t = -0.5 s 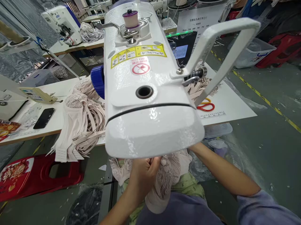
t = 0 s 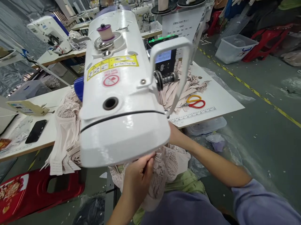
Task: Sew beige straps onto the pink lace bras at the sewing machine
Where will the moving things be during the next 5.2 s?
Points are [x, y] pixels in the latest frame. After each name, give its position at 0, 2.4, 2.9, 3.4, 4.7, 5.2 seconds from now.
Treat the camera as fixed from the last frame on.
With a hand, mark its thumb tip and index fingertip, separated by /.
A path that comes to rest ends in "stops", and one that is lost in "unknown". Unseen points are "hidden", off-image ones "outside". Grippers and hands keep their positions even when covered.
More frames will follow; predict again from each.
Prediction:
pink lace bra with beige strap: [162, 169] [166, 163] [157, 164] [157, 165] [185, 176] [166, 166]
left hand: [151, 159]/[156, 153] [160, 162]/[158, 149] [139, 156]/[138, 149] [143, 152]/[141, 157] [178, 178]/[179, 181] [133, 160]/[130, 159]

